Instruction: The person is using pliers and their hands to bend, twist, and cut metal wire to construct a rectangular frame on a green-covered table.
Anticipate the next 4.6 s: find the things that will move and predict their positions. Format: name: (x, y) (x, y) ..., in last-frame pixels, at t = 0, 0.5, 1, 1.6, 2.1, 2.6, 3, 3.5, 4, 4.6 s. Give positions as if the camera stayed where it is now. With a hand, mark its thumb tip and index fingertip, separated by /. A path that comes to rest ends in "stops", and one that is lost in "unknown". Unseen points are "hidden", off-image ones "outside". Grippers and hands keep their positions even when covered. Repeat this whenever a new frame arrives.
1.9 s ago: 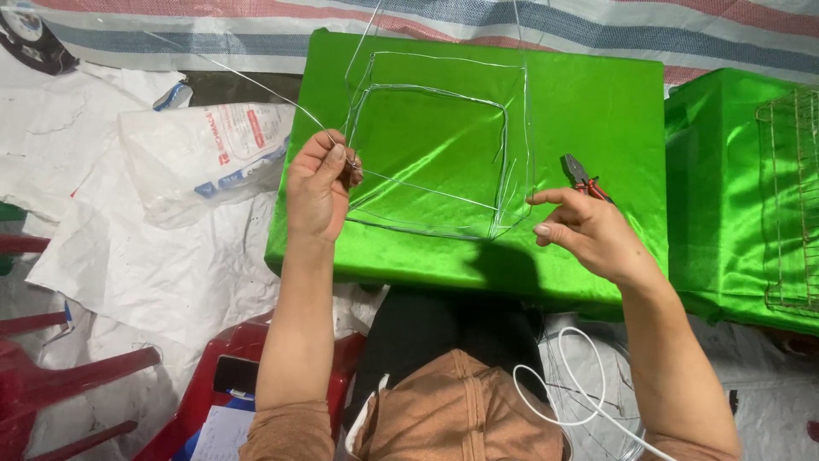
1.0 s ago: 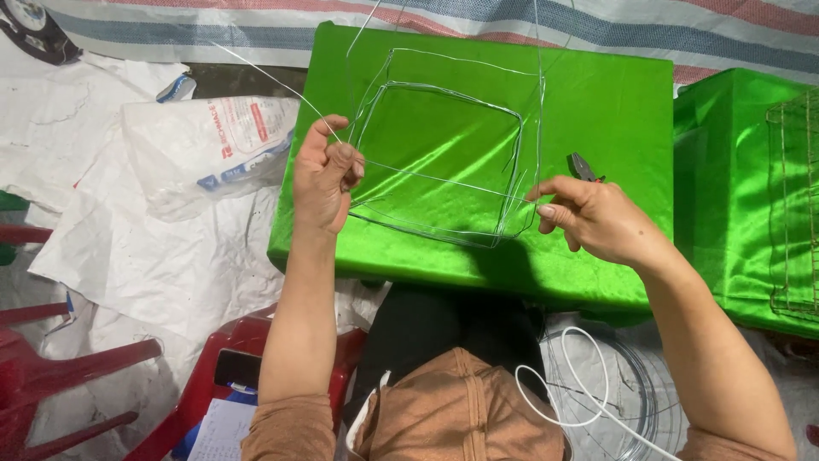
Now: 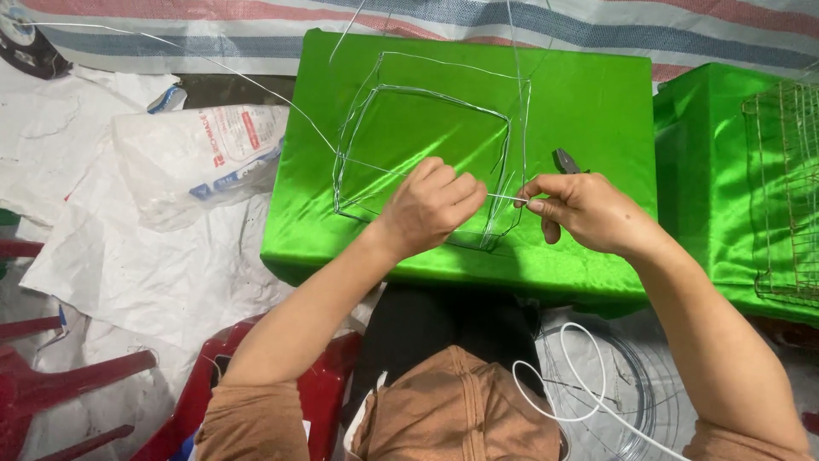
left hand: (478, 191)/(475, 193) (432, 190)/(445, 180) (494, 220)/(500, 198) (484, 188)/(487, 178) (487, 183)/(473, 182) (421, 184)/(416, 172) (345, 155)/(325, 139) (327, 138)/(329, 123) (316, 148)/(269, 121) (344, 185)/(332, 168)
right hand: (529, 203)/(515, 207) (534, 207)/(523, 208) (533, 207)/(521, 197) (552, 196)/(536, 198) (552, 211)/(537, 212) (537, 210)/(523, 198) (539, 206)/(520, 202) (534, 211)/(541, 219) (546, 202)/(548, 214) (550, 190)/(553, 200)

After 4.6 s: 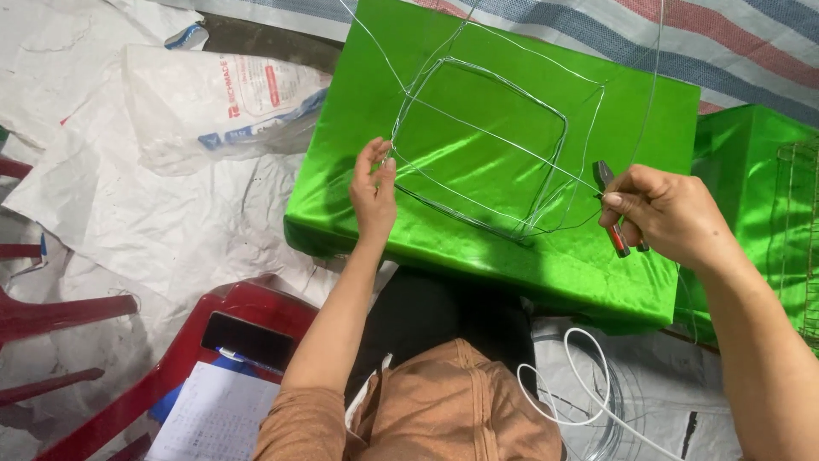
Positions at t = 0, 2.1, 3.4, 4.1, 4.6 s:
rectangular metal wire frame: (494, 138) (522, 128) (545, 98) (545, 98) (566, 93)
left hand: (389, 160)/(378, 140) outside outside outside outside
right hand: (605, 202)/(606, 212) (576, 213)/(574, 206) outside outside outside

